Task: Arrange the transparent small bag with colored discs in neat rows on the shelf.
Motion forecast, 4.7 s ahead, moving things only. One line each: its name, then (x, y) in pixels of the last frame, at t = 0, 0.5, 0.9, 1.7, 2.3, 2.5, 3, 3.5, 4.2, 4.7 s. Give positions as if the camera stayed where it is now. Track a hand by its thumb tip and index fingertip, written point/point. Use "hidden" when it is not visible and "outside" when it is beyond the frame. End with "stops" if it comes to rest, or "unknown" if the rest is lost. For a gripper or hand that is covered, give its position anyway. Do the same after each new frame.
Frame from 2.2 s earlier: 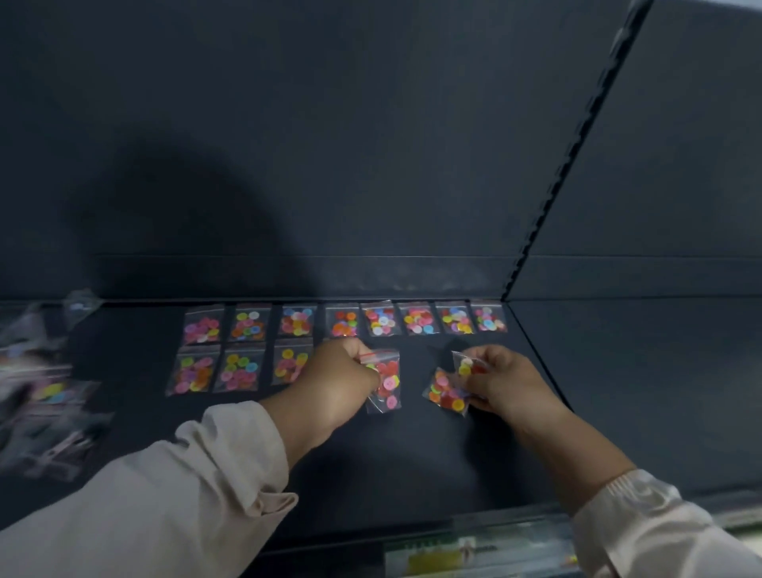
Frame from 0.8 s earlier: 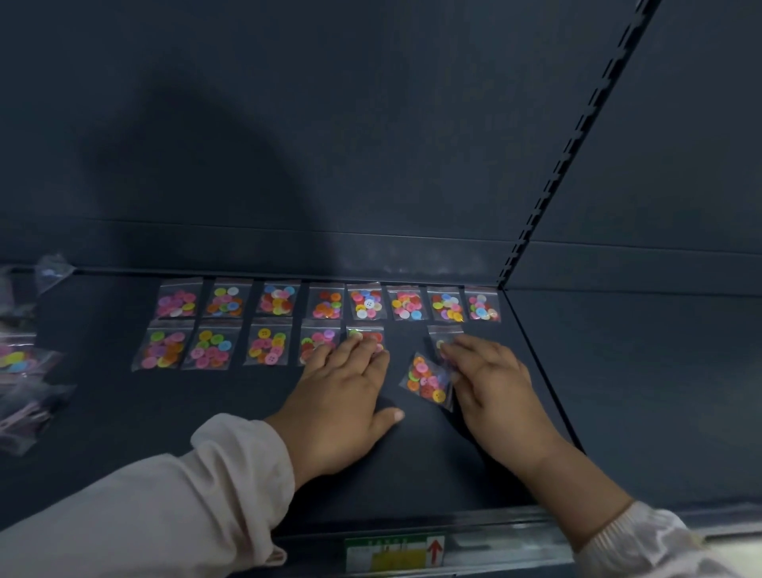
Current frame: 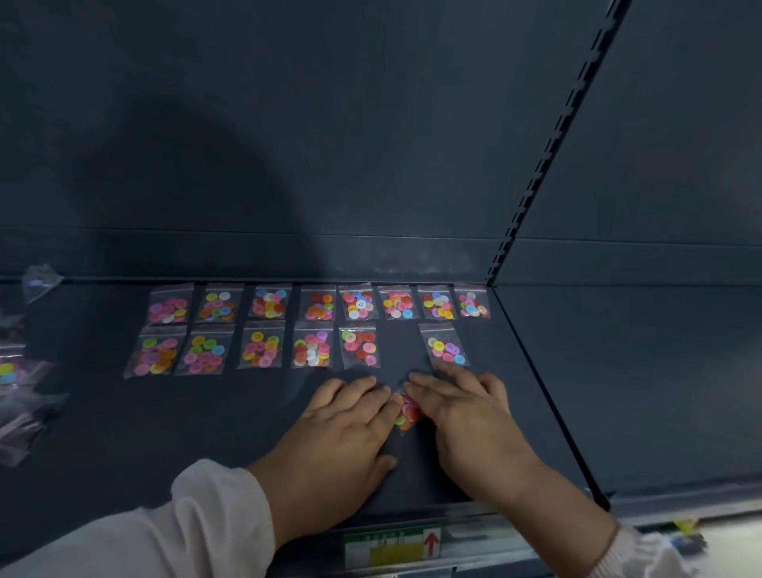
clear bag of orange, red and yellow buttons: (406, 410) (405, 382) (400, 356) (401, 349) stops
clear bag of mostly pink buttons: hidden hidden hidden hidden hidden hidden hidden hidden outside (128, 325)
clear bag of pink, white and yellow buttons: hidden hidden hidden hidden hidden hidden outside outside outside (101, 307)
left hand: (393, 470)/(387, 423) (360, 414)/(362, 377) (380, 403)/(373, 342) (352, 388)/(342, 336) outside outside outside outside outside (88, 324)/(79, 304)
right hand: (442, 421)/(413, 399) (408, 435)/(399, 409) (384, 397)/(384, 353) (355, 377)/(355, 328) (6, 395)/(7, 327) outside outside outside/(0, 323) outside (128, 332)/(129, 300)

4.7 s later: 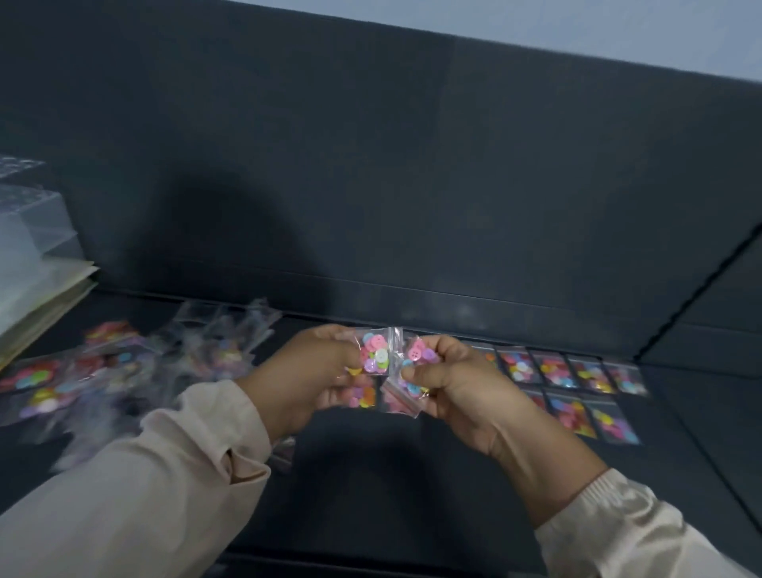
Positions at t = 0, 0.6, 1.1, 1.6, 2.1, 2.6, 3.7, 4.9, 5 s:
clear bag of mostly pink buttons: (413, 372) (670, 415) (665, 439) (660, 430) (652, 422) stops
clear bag of pink, white and yellow buttons: (376, 352) (612, 432) (664, 484) (675, 480) (679, 483) (689, 474) (692, 483) stops
left hand: (364, 363)/(369, 348) (611, 431)/(609, 423) (655, 477)/(653, 458) (678, 515)/(684, 496) (658, 475)/(664, 426) (660, 485)/(643, 425) (660, 479)/(641, 418) (183, 421)/(178, 384) (150, 407)/(147, 372)
right hand: (397, 375)/(400, 349) (682, 421)/(684, 423) (685, 473)/(659, 429) (689, 467)/(661, 422) (712, 483)/(665, 447) (725, 499)/(672, 470) (677, 451)/(651, 411) (252, 409)/(241, 378) (222, 401)/(218, 372)

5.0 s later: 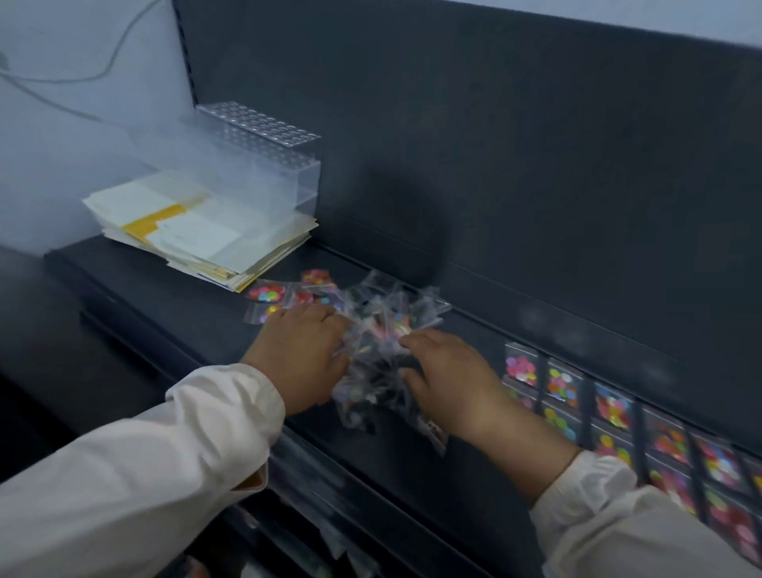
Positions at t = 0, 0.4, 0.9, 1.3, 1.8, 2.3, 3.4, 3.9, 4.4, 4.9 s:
clear bag of red, green and blue buttons: (267, 292) hidden hidden hidden (336, 285) (509, 499) (528, 456) (524, 452) (527, 450) (536, 458)
clear bag of blue, yellow and orange buttons: (316, 278) (309, 274) (302, 269) (300, 267) (378, 296) (578, 520) (573, 476) (557, 471) (555, 474) (555, 477)
left hand: (352, 348)/(350, 319) (308, 286)/(312, 277) (288, 298)/(290, 285) (289, 283)/(286, 283) (346, 276)/(340, 273) (526, 483)/(527, 471) (547, 544)/(535, 449) (533, 528)/(526, 437) (541, 522)/(536, 446) (544, 399)/(538, 356)
right hand: (402, 365)/(400, 340) (382, 316)/(379, 302) (314, 283)/(305, 262) (314, 265)/(307, 266) (393, 297)/(386, 292) (578, 494)/(571, 491) (545, 514)/(546, 457) (544, 501)/(541, 446) (549, 493)/(538, 446) (567, 407)/(566, 372)

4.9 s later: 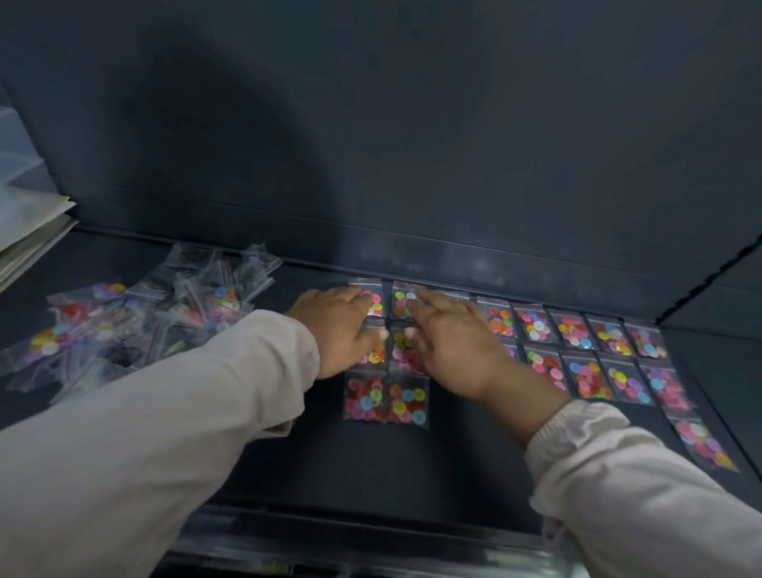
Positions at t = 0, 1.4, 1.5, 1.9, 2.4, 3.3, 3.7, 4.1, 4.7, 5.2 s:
clear bag of orange and purple buttons: hidden hidden hidden hidden hidden hidden (239, 305) (241, 283) (318, 340) (476, 442)
clear bag of white and multicolored buttons: hidden hidden hidden (224, 303) (213, 296) (194, 284) (247, 277) (240, 266) (371, 355) (544, 463)
left hand: (385, 328)/(376, 285) (395, 423)/(396, 340) (391, 434)/(396, 353) (393, 439)/(393, 363) (227, 353)/(226, 289) (158, 268)/(168, 246) (215, 288)/(225, 282) (223, 280)/(203, 275) (313, 326)/(304, 324) (478, 434)/(463, 382)
right hand: (408, 327)/(405, 293) (398, 384)/(392, 337) (400, 404)/(388, 357) (398, 413)/(388, 369) (264, 343)/(256, 303) (237, 293)/(235, 293) (259, 307)/(263, 288) (270, 275)/(260, 271) (398, 359)/(407, 348) (545, 421)/(528, 397)

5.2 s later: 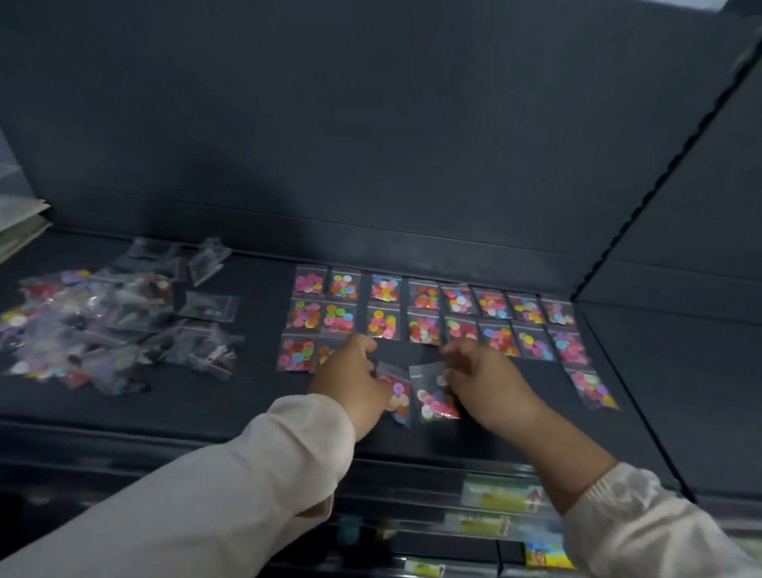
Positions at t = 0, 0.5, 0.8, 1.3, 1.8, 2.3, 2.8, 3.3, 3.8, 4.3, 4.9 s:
clear bag of orange and purple buttons: (395, 396) (390, 381) (389, 367) (383, 358) stops
clear bag of white and multicolored buttons: (433, 394) (429, 382) (425, 371) (423, 367) stops
clear bag of yellow and pink buttons: (14, 317) (14, 317) (14, 317) (14, 317) (14, 317) (14, 317) (16, 319) (13, 296) (11, 272) (221, 271) (439, 391)
clear bag of purple and orange buttons: (74, 277) (74, 277) (74, 277) (74, 277) (74, 277) (74, 277) (74, 277) (67, 275) (27, 220) (237, 283) (477, 393)
left hand: (385, 378)/(377, 338) (428, 457)/(408, 380) (429, 441)/(406, 369) (419, 431)/(402, 357) (385, 396)/(370, 327) (141, 348)/(144, 288) outside outside outside (214, 264)/(204, 253) (439, 380)/(439, 352)
right hand: (446, 368)/(435, 351) (436, 412)/(418, 372) (431, 406)/(414, 361) (429, 393)/(412, 356) (387, 366)/(376, 328) (172, 344)/(173, 296) (54, 277)/(55, 267) (69, 278)/(51, 262) (16, 224)/(22, 215) (221, 277)/(236, 262) (474, 384)/(492, 385)

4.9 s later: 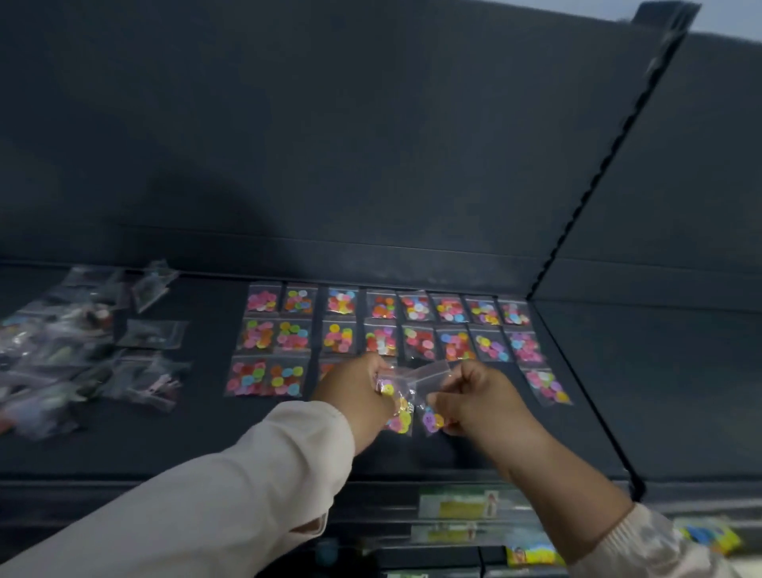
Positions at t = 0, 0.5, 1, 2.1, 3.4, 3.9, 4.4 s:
clear bag of yellow and pink buttons: (396, 403) (403, 408) (431, 387) hidden hidden hidden hidden
clear bag of purple and orange buttons: (431, 403) (451, 408) (467, 395) hidden hidden hidden hidden
clear bag of orange, blue and yellow buttons: hidden hidden hidden hidden outside (4, 326) outside
left hand: (391, 393)/(392, 364) (434, 452)/(426, 414) (468, 455)/(456, 391) (394, 405)/(381, 336) outside outside outside
right hand: (426, 394)/(443, 394) (464, 438)/(440, 416) (471, 423)/(466, 409) (395, 385)/(388, 350) outside (11, 315)/outside outside

